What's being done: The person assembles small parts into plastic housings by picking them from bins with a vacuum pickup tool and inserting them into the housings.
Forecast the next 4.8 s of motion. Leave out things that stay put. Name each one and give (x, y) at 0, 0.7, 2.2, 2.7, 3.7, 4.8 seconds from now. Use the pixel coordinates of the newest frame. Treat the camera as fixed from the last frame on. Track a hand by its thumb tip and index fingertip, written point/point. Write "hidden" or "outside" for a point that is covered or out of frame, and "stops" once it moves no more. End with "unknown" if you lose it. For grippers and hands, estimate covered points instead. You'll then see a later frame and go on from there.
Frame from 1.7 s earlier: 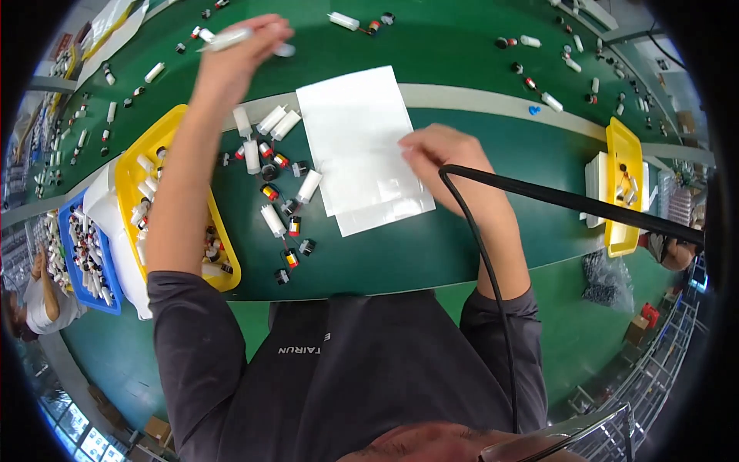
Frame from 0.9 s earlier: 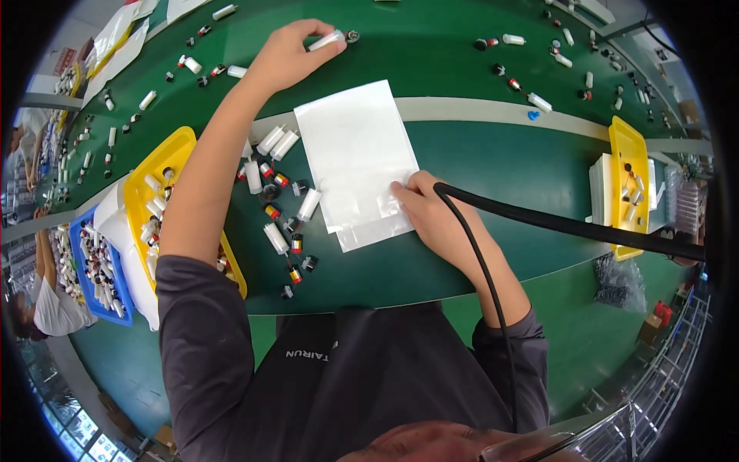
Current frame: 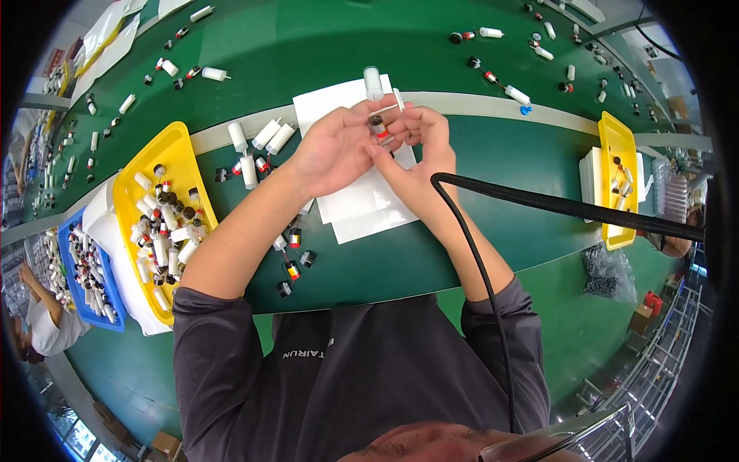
white bottle assembly with black cap: (374, 92) (375, 86) (398, 98) (395, 94) (277, 35) (228, 35)
white bottle assembly with black cap: (514, 92) (514, 92) (514, 92) (514, 92) (514, 92) (378, 65)
small white label: (398, 100) (415, 95) (405, 130) (393, 132) hidden hidden
left hand: (366, 111)/(400, 106) (389, 123)/(396, 105) (390, 143)/(404, 117) (386, 141)/(402, 114) (273, 59)/(274, 42) (312, 49)/(345, 49)
right hand: (374, 151)/(407, 111) (392, 139)/(418, 108) (414, 131)/(413, 136) (401, 130)/(407, 129) (412, 204)/(403, 188) (421, 199)/(416, 183)

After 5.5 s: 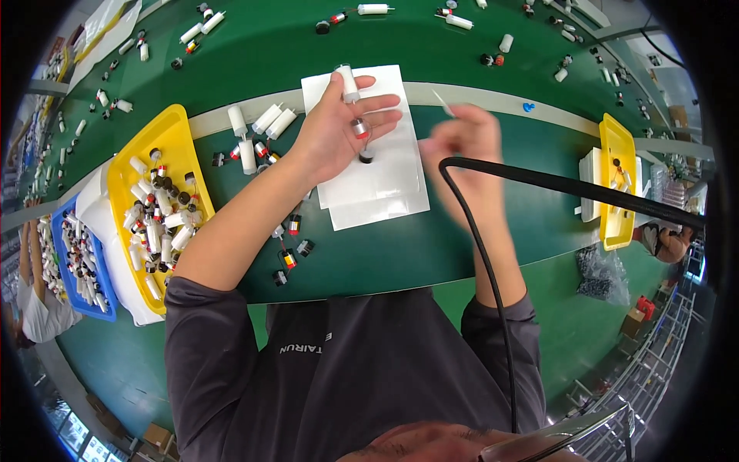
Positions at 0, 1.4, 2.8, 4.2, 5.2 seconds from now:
white bottle assembly with black cap: (350, 92) (367, 101) (371, 98) (324, 43) (196, 39)
white label backing sheets: (366, 152) (366, 152) (366, 152) (361, 147) (97, 252)
small white label: (441, 102) (409, 122) (392, 123) hidden hidden
left hand: (338, 73)/(373, 84) (393, 141)/(403, 120) (390, 131)/(401, 113) (350, 48)/(351, 33) (58, 236)/(52, 213)
right hand: (423, 152)/(445, 112) (415, 123)/(418, 117) (405, 119)/(402, 126) (384, 147)/(401, 119) (249, 46)/(240, 21)

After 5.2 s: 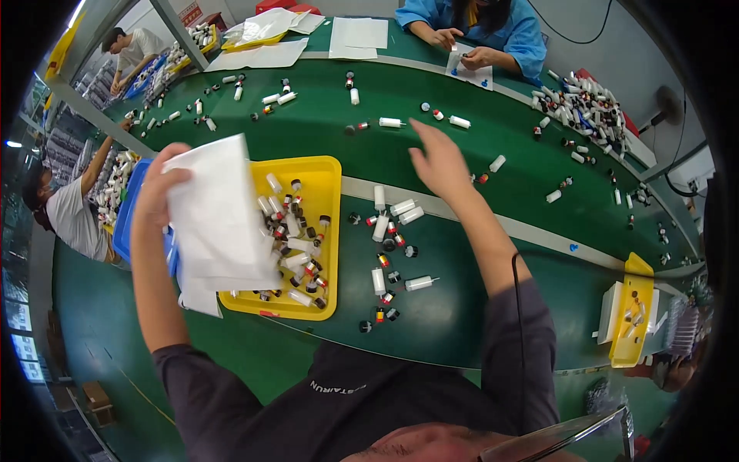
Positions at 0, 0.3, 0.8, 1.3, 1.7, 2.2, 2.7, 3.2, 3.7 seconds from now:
white bottle assembly with black cap: (386, 122) (387, 122) (487, 161) (462, 147) (381, 215) hidden hidden hidden hidden
white bottle assembly with black cap: (495, 166) (495, 166) (504, 171) (477, 165) (430, 232) hidden hidden hidden hidden
white label backing sheets: (219, 219) (202, 238) (211, 243) (198, 240) (181, 238) (151, 294) (202, 336) (225, 337) (224, 234)
white label sheets: hidden (216, 166) (216, 166) (216, 166) (216, 166) (216, 166) (214, 262) (238, 259) (229, 174)
left hand: (192, 175)/(196, 153) (186, 192)/(184, 173) (204, 199)/(204, 164) (186, 185)/(188, 176) (128, 218)/(126, 210) (98, 281)/(98, 262) (171, 302)/(184, 300) (192, 297)/(203, 303) (180, 196)/(176, 184)
right hand: (419, 151)/(420, 130) (396, 128)/(391, 116) (501, 153)/(492, 140) (478, 162)/(474, 151) (410, 223)/(399, 208) (250, 212)/(249, 198) (211, 248)/(212, 235) (227, 253)/(234, 236) (265, 170)/(270, 163)

